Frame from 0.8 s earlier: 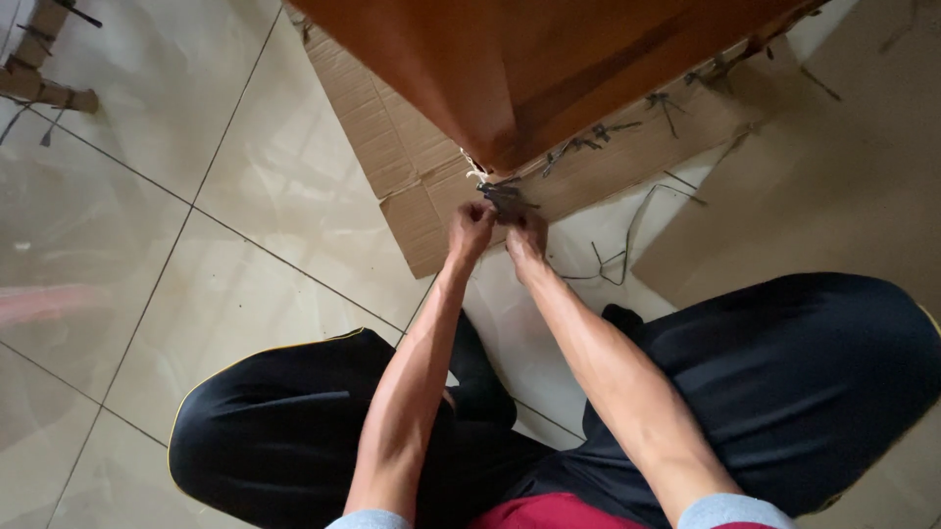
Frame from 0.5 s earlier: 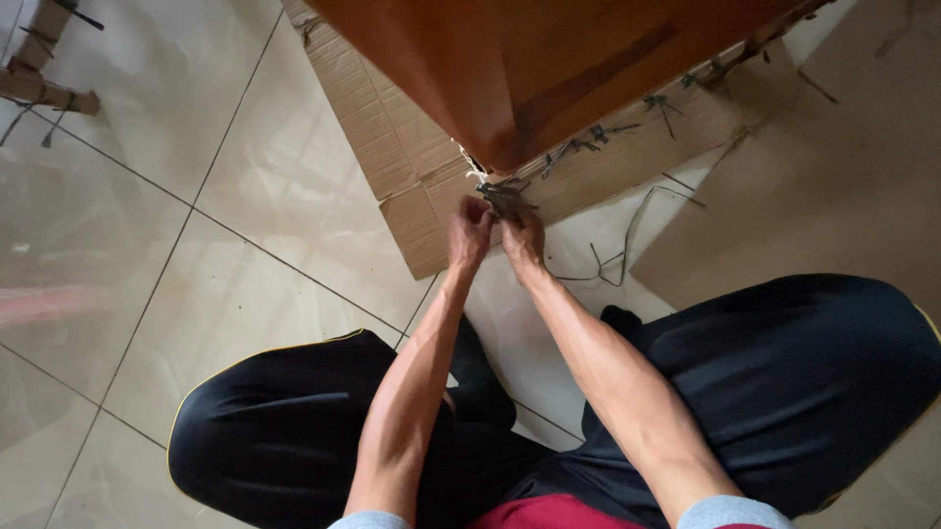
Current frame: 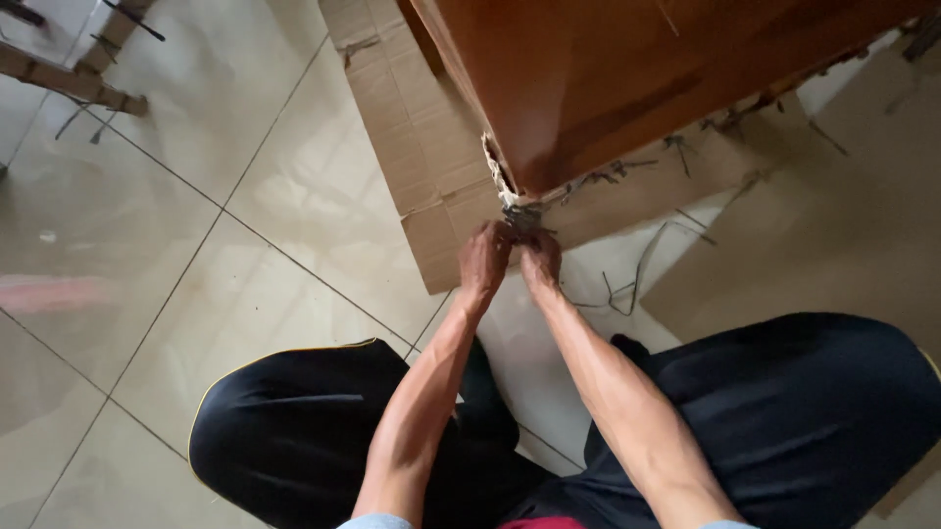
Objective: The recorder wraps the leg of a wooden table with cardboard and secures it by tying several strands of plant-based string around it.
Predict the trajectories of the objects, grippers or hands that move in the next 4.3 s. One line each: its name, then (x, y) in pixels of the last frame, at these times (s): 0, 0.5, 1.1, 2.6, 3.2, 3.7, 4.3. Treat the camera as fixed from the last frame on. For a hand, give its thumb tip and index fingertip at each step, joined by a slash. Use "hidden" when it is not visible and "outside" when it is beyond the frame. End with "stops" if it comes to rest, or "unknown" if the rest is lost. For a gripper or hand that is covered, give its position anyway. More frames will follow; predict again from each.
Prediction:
wooden table: (588, 81) (588, 81) (588, 81) (544, 58) (614, 60) (616, 88) (587, 92)
dark plant-fibre string: (519, 228) (506, 241) (518, 288) stops
left hand: (508, 238)/(510, 238) (486, 228)/(485, 229) (478, 247)/(464, 236) (556, 192)/(495, 90) (601, 163)/(508, 67) (592, 174)/(515, 100) (589, 155)/(512, 95)
right hand: (523, 236)/(522, 232) (531, 231)/(526, 234) (551, 252)/(548, 253) (745, 76)/(747, 59) (782, 14)/outside (694, 95)/(766, 68) (676, 84)/(743, 38)

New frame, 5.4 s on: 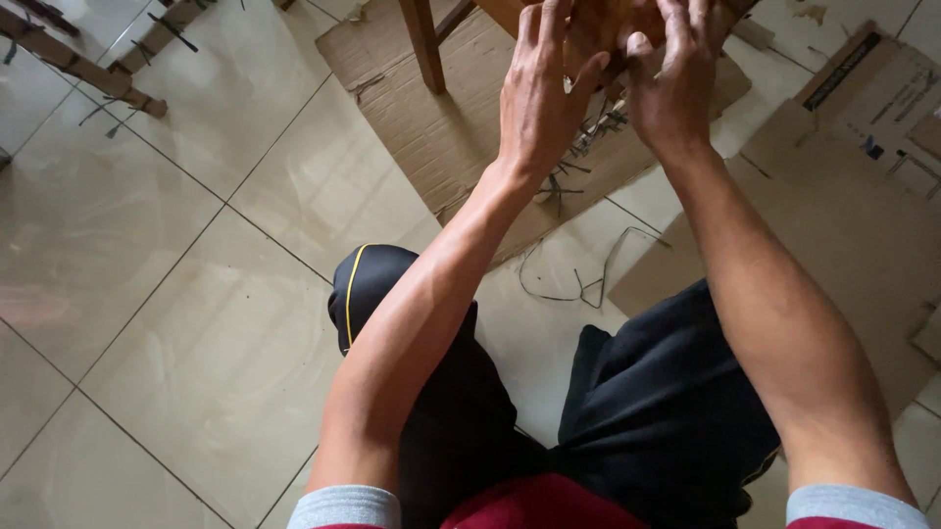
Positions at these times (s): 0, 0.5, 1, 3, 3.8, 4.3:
wooden table: (603, 29) (598, 21) (602, 19) outside (540, 5) (526, 7)
flat brown cardboard sheet: (470, 125) (470, 125) (470, 125) (487, 145) (497, 139) (495, 139)
dark plant-fibre string: (557, 191) (557, 191) (557, 191) (595, 153) (607, 153) (612, 138)
left hand: (602, 57)/outside (590, 61)/outside (582, 65)/outside outside unknown
right hand: (638, 34)/outside (635, 36)/outside (635, 33)/outside (700, 0)/outside (700, 22)/outside (718, 3)/outside

